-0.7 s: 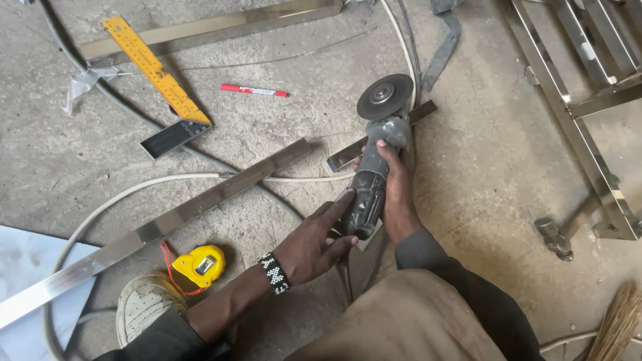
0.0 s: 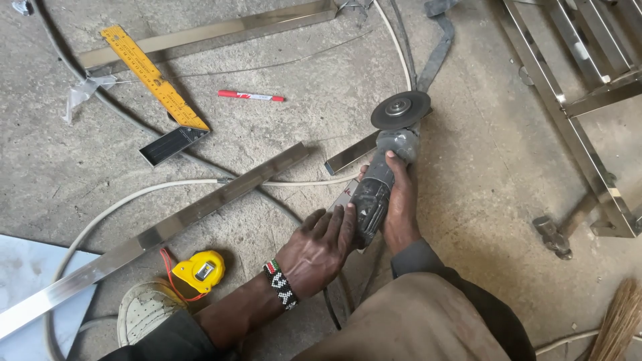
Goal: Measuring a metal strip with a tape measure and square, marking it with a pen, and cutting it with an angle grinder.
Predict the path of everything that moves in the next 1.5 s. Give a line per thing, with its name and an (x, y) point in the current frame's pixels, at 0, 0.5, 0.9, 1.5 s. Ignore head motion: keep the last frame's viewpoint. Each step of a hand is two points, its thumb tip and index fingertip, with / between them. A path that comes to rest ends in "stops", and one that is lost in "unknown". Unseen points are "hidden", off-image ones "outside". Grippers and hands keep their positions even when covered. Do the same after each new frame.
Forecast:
grey angle grinder: (384, 172) (412, 191) (411, 203) (400, 199)
left hand: (342, 243)/(354, 208) (294, 193)/(292, 186) (269, 175)/(275, 175) (243, 148)/(250, 148)
right hand: (389, 152)/(380, 157) (422, 178)/(400, 175) (434, 202)/(395, 199) (382, 217)/(407, 212)

